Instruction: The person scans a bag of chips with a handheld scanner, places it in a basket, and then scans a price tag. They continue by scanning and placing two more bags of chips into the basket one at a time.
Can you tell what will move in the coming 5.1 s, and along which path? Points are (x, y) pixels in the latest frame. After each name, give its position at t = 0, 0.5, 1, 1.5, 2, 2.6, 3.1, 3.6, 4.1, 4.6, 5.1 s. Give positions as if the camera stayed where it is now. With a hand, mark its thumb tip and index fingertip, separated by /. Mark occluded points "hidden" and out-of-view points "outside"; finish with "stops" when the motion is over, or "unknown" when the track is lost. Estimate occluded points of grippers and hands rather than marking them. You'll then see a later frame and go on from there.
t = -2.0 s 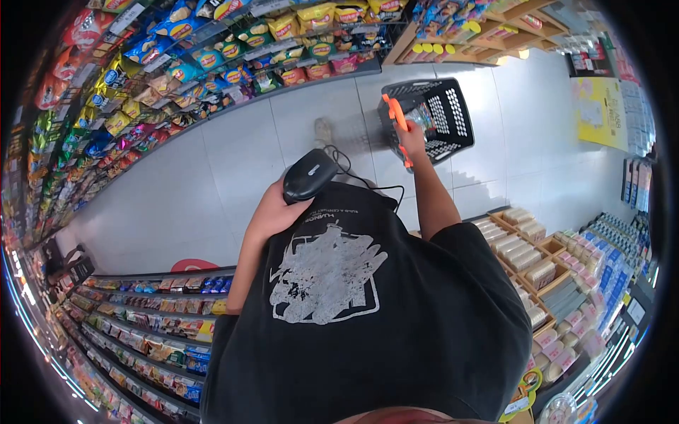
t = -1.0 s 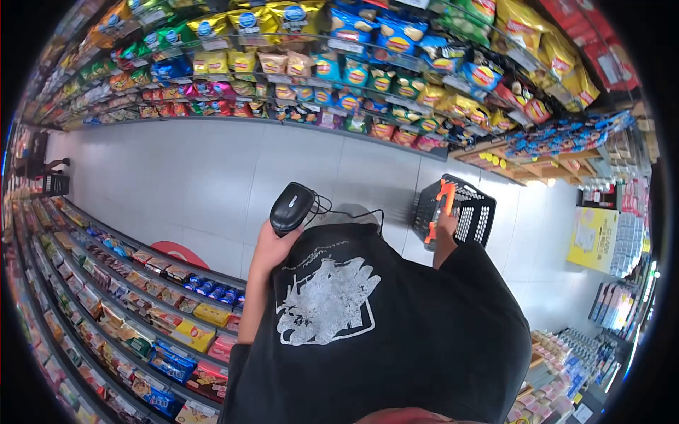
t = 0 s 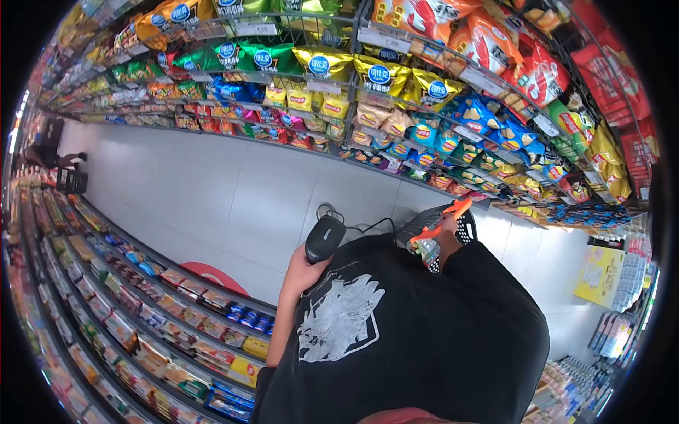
black handheld barcode scanner: (325, 237) (270, 194) (246, 171) (180, 175) (163, 174) (152, 121) (159, 102) (150, 96) (153, 97) (161, 103) (160, 105)
black shopping basket with orange handle: (437, 230) (419, 216) (407, 201) (357, 197) (297, 182) (274, 169) (255, 152) (223, 133) stops
left hand: (330, 257)/(327, 247) (277, 212)/(276, 204) (246, 189)/(247, 184) (183, 189)/(181, 191) (163, 187)/(165, 182) (148, 134)/(152, 128) (152, 115)/(160, 106) (144, 107)/(150, 102) (146, 110)/(152, 105) (154, 117)/(161, 108) (153, 118)/(162, 108)
right hand: (444, 213)/(441, 214) (435, 193)/(431, 197) (390, 205)/(395, 213) (335, 189)/(339, 197) (276, 189)/(280, 196) (248, 166)/(248, 170) (229, 152)/(226, 163) (97, 109)/(96, 105) (46, 139)/(45, 128) (44, 131)/(48, 127) (56, 144)/(59, 140)

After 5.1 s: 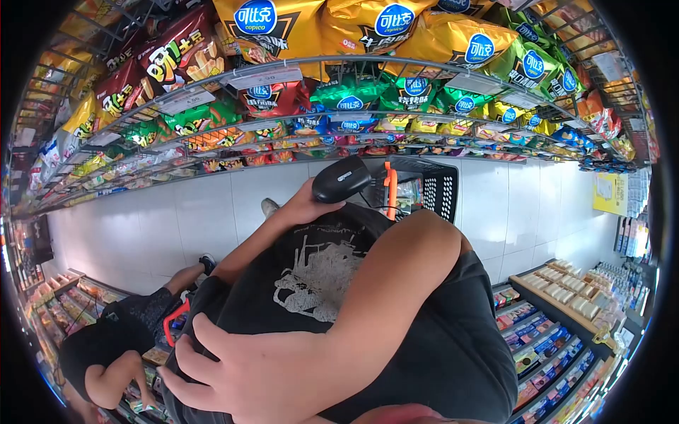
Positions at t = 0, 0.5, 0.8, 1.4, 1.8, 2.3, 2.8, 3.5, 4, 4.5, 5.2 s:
black handheld barcode scanner: (341, 179) (346, 178) (344, 176) (348, 174) (352, 173) (352, 174) (345, 177) (306, 178) (324, 179) (277, 173) (285, 202)
left hand: (343, 205)/(345, 183) (348, 204)/(350, 185) (347, 205)/(348, 179) (351, 200)/(352, 179) (356, 199)/(356, 180) (356, 200)/(357, 181) (348, 202)/(348, 181) (310, 204)/(311, 183) (328, 204)/(329, 186) (290, 197)/(290, 184) (301, 220)/(298, 212)
right hand: (242, 406)/(222, 386) (247, 397)/(235, 378) (247, 404)/(235, 388) (258, 406)/(245, 388) (277, 414)/(263, 398) outside/(289, 412) outside/(271, 408) outside/(218, 406) (274, 422)/(267, 410) (343, 120)/(344, 89) (347, 111)/(353, 84)

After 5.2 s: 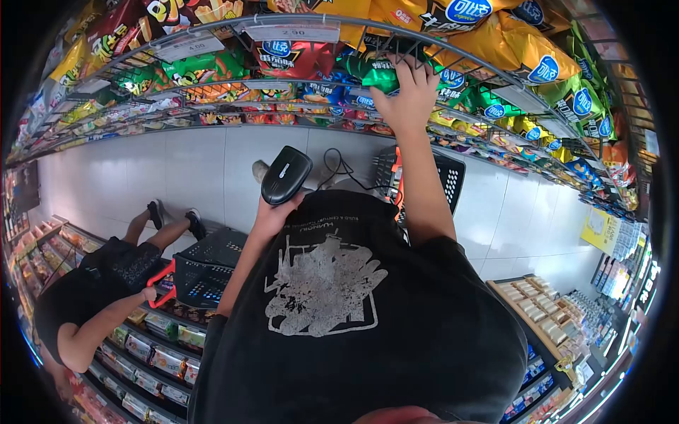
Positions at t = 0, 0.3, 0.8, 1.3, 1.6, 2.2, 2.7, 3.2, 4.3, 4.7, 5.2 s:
black handheld barcode scanner: (285, 175) (298, 166) (339, 160) (348, 182) (347, 185) (351, 185) (337, 183) (326, 178) (320, 146) (286, 167) (212, 181)
black shopping basket with orange handle: (422, 184) (422, 184) (422, 184) (422, 184) (422, 184) (422, 184) (422, 184) (422, 184) (432, 190) (418, 180) (396, 176)
shiny green Copico chip bag: (380, 72) (402, 107) (445, 169) (448, 188) (451, 185) (445, 171) (414, 101) (376, 70) stops
left hand: (300, 197)/(298, 188) (309, 191)/(309, 182) (340, 186)/(341, 170) (344, 214)/(350, 183) (343, 217)/(350, 186) (347, 211)/(352, 191) (336, 209)/(338, 192) (326, 205)/(327, 185) (327, 175)/(327, 155) (301, 187)/(297, 178) (231, 194)/(230, 187)
right hand: (375, 88)/(389, 60) (394, 133)/(403, 114) (467, 192)/(479, 171) (476, 212)/(484, 187) (477, 215)/(487, 190) (464, 193)/(482, 175) (408, 128)/(428, 113) (375, 116)/(388, 97) (391, 199)/(392, 200) (389, 200)/(387, 201) (382, 213)/(384, 208)

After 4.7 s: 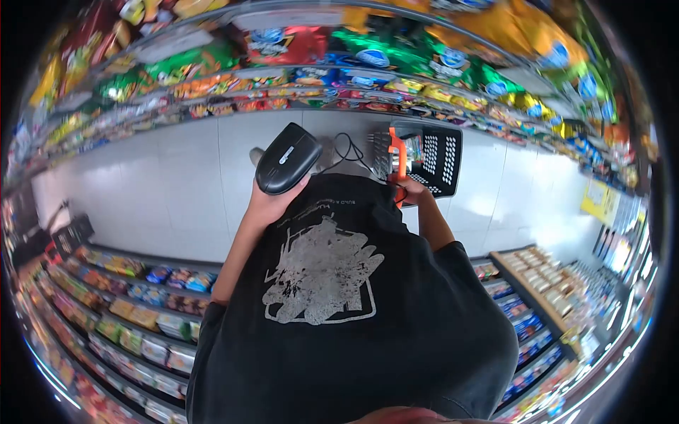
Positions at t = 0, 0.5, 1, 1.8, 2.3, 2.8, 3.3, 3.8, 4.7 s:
black handheld barcode scanner: (287, 158) (211, 179) (161, 177) (126, 209) (122, 205) (89, 191) (77, 184) (66, 194) (82, 192)
black shopping basket with orange handle: (420, 158) (395, 154) (377, 161) (298, 181) (251, 173) (227, 158) (213, 152) (193, 164) (165, 169)
left hand: (305, 177)/(300, 168) (233, 191)/(230, 183) (174, 190)/(174, 182) (134, 226)/(133, 216) (128, 218)/(127, 213) (93, 205)/(92, 197) (79, 199)/(79, 191) (68, 208)/(69, 199) (83, 207)/(85, 200)
right hand: (392, 179)/(390, 181) (386, 192)/(387, 187) (345, 184)/(347, 187) (289, 186)/(295, 189) (263, 166)/(266, 169) (246, 156)/(247, 159) (218, 162)/(221, 165) (191, 174)/(201, 170) (168, 190)/(177, 191)

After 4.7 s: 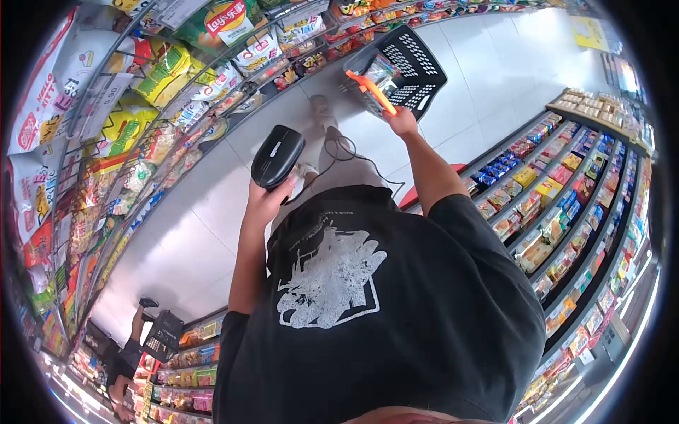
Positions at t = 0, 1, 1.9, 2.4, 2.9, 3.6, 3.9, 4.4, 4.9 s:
black handheld barcode scanner: (277, 156) (275, 75) (275, 87) (272, 99) (279, 92) (280, 98) (286, 92) (365, 98) (373, 100)
black shopping basket with orange handle: (397, 74) (413, 62) (418, 46) stops
green and white Lay's chip bag: outside outside outside outside outside (332, 4) (371, 23) (435, 45) (429, 45)
left hand: (291, 181)/(291, 165) (305, 90)/(300, 85) (305, 101)/(299, 97) (301, 110)/(296, 108) (306, 109)/(301, 104) (309, 112)/(303, 108) (315, 108)/(308, 103) (371, 123)/(364, 97) (376, 122)/(370, 102)
right hand: (384, 113)/(389, 113) (387, 95)/(390, 101) outside outside outside (343, 4)/outside (370, 6)/outside (447, 6)/(437, 7) (423, 9)/(412, 14)

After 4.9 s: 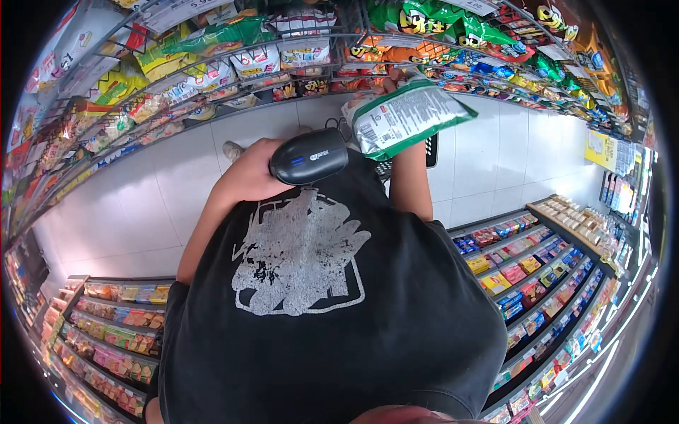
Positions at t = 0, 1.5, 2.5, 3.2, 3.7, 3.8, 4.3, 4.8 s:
black handheld barcode scanner: (309, 157) (297, 129) (286, 131) (279, 137) (275, 135) (283, 140) (268, 134) (291, 142)
black shopping basket with orange handle: (401, 159) (401, 159) (401, 159) (401, 159) (401, 159) (401, 159) (401, 159) (383, 108)
green and white Lay's chip bag: (405, 117) (392, 107) (386, 104) (377, 103) (343, 29) (326, 12) (312, 14) (312, 14)
left hand: (301, 180)/(305, 158) (294, 158)/(295, 142) (285, 160)/(287, 144) (280, 164)/(281, 147) (276, 163)/(277, 140) (279, 166)/(280, 141) (272, 160)/(271, 139) (288, 166)/(288, 145)
right hand: (413, 78)/(398, 80) (393, 69)/(374, 68) (388, 62)/(375, 57) (382, 60)/(373, 54) (355, 25)/(369, 10) (345, 21)/(366, 4) (371, 116)/(391, 105) (368, 137)/(369, 141)

